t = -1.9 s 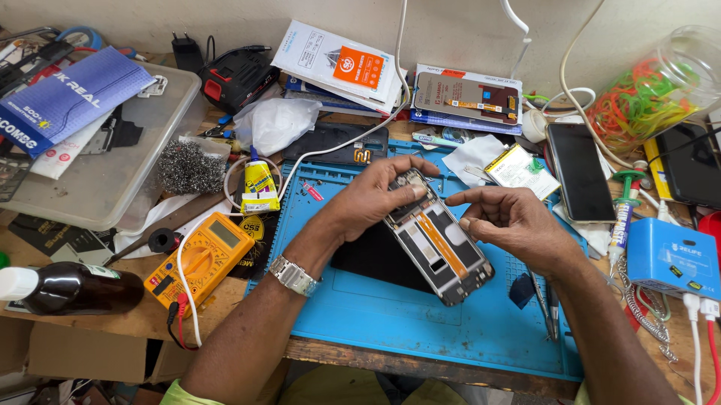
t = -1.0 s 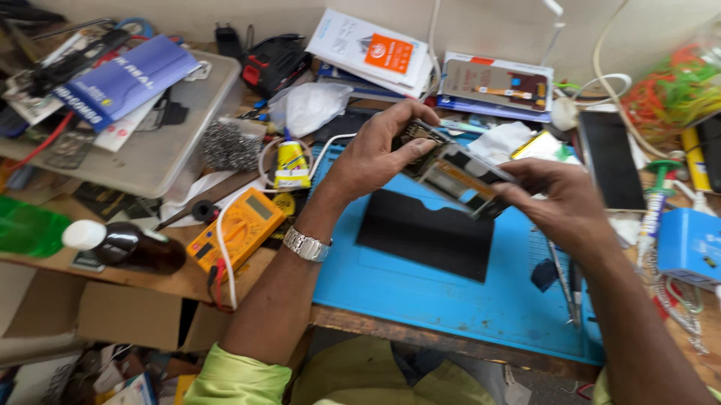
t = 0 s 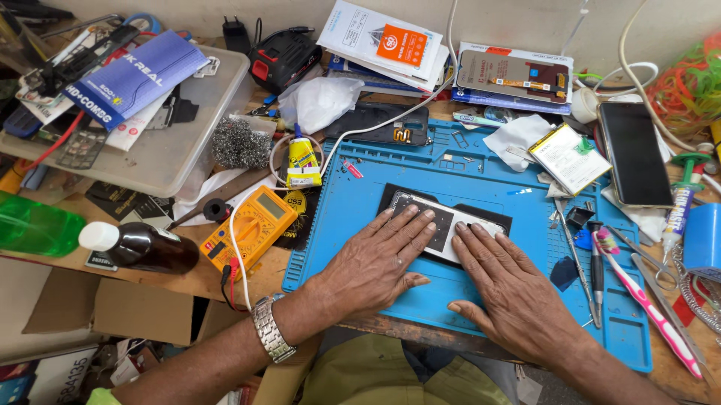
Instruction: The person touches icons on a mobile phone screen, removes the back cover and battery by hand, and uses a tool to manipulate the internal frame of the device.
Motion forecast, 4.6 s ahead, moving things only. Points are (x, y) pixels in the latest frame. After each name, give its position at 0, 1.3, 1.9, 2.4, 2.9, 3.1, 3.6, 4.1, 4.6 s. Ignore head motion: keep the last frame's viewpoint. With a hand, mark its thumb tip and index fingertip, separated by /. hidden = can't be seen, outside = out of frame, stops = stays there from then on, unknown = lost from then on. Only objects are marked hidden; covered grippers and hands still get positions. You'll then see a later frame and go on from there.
thin metal pry tool: (576, 261) (576, 261) (576, 261) (575, 237) (562, 255) (600, 267) (527, 374) (550, 338) (520, 321)
left hand: (427, 282)/(431, 225) (445, 272)/(440, 220) (417, 254)/(416, 204) (475, 263)/(473, 214) (476, 258)/(476, 219) (461, 242)/(466, 209) (427, 321)/(437, 308) (461, 296)/(469, 244) (464, 303)/(466, 251)
right hand: (451, 305)/(460, 236) (472, 271)/(463, 231) (604, 276)/(612, 250) (569, 273)/(572, 239) (565, 274)/(572, 243) (588, 277)/(588, 241) (509, 381)/(507, 356) (519, 304)/(521, 276) (501, 291)/(506, 268)

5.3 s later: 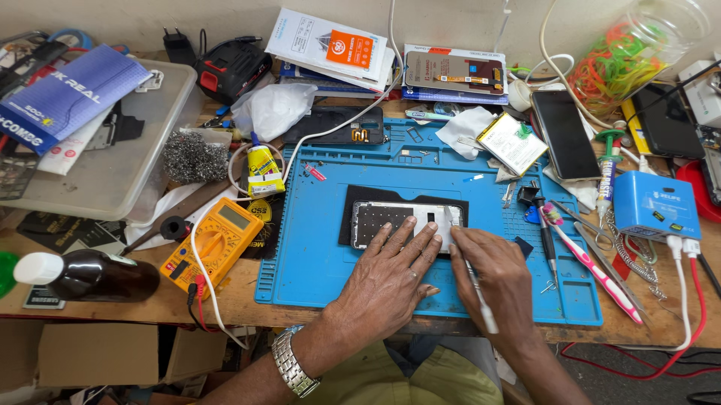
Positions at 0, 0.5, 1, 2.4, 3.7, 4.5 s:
thin metal pry tool: (473, 279) (479, 258) (524, 258) (542, 244) stops
left hand: (438, 291)/(434, 241) (437, 289)/(435, 236) (438, 289)/(437, 236) (420, 300)/(415, 245) (404, 288)/(399, 242) (419, 280)/(410, 233)
right hand: (453, 250)/(453, 230) (452, 236)/(451, 223) (485, 231)/(481, 218) (601, 283)/(611, 257) (630, 217)/(632, 205) (495, 165)/(511, 115)

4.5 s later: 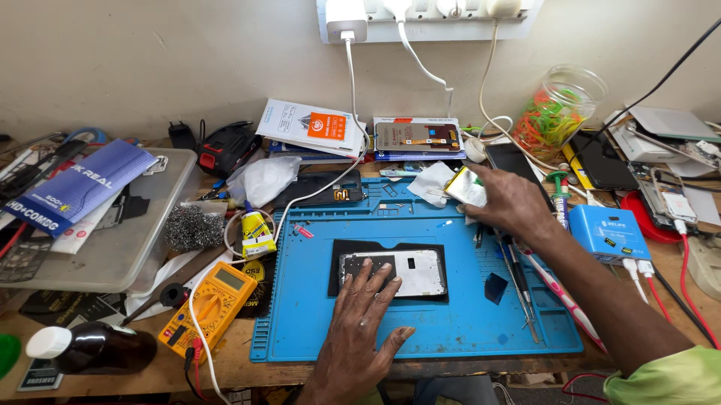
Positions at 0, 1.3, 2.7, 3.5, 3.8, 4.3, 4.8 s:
metal tweezers: hidden (507, 185) (427, 278) (427, 267) (410, 264) (405, 257) (394, 242)
left hand: (409, 329)/(396, 283) (420, 332)/(411, 290) (396, 336)/(379, 286) stops
right hand: (468, 213)/(474, 169) (502, 200)/(515, 180) (403, 281)/(396, 262) (403, 276)/(394, 256) (388, 274)/(379, 255) (377, 265)/(371, 251) (371, 261)/(364, 249)

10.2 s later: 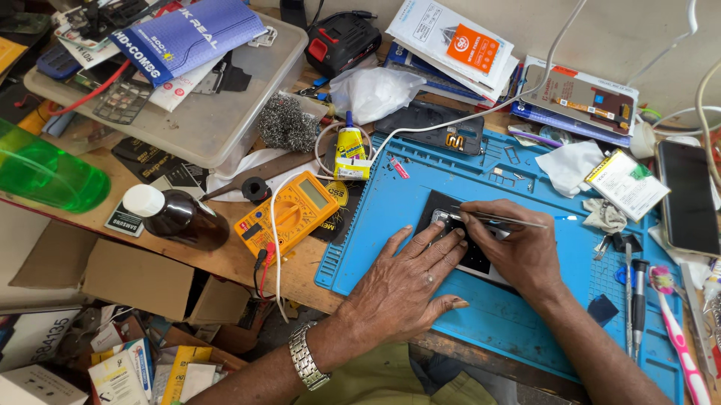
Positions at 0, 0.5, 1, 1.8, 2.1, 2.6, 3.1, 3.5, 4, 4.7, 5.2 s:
silver and black phone frame: (479, 249) (480, 249) (480, 249) (479, 245) (479, 244) (483, 247) (507, 254) (509, 258) (512, 260) (507, 257) (503, 256)
metal tweezers: (501, 218) (514, 219) (504, 224) (482, 241) (486, 236) (583, 253) (539, 285) (500, 285) (496, 286) (494, 228) (500, 215)
left hand: (463, 305)/(460, 247) (464, 306)/(461, 248) (464, 307)/(462, 247) (466, 310)/(460, 246) (464, 310)/(460, 243) (428, 258)/(436, 189) (456, 304)/(444, 231) (453, 302)/(447, 251) (453, 300)/(450, 252) (468, 317)/(468, 264) (466, 314)/(470, 264)
right hand: (470, 220)/(468, 208) (480, 221)/(478, 211) (468, 222)/(465, 206) (452, 234)/(446, 213) (454, 229)/(449, 209) (530, 230)/(531, 208) (494, 263)/(493, 243) (467, 273)/(469, 246) (467, 277)/(467, 248) (470, 234)/(473, 221) (473, 223)/(480, 212)

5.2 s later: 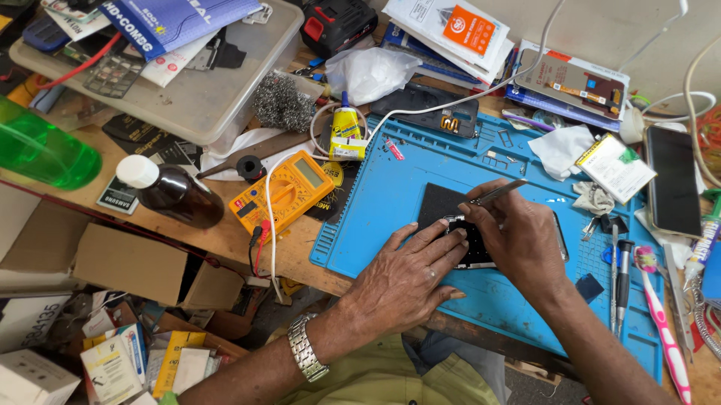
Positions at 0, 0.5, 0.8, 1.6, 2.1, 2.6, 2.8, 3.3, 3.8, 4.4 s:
metal tweezers: (493, 195) (497, 190) (529, 182) (584, 253) stops
small crumpled grey cloth: (593, 198) (593, 198) (593, 198) (613, 191) (441, 202) (458, 186) (445, 193) (448, 189) (438, 201) (442, 215)
left hand: (458, 295)/(463, 247) (459, 294)/(461, 246) (458, 294)/(460, 244) (447, 271)/(466, 237) (443, 270)/(472, 241) (445, 271)/(475, 242) (447, 274)/(473, 244) (446, 271)/(473, 245) (445, 264)/(461, 224) (442, 256)/(436, 186)
right hand: (466, 208)/(473, 197) (473, 204)/(483, 193) (489, 198)/(496, 185) (609, 189)/(617, 185) (448, 201)/(443, 194) (469, 182)/(459, 173) (473, 192)/(462, 185) (459, 198)/(453, 191) (456, 210)/(445, 199) (456, 228)/(440, 217)

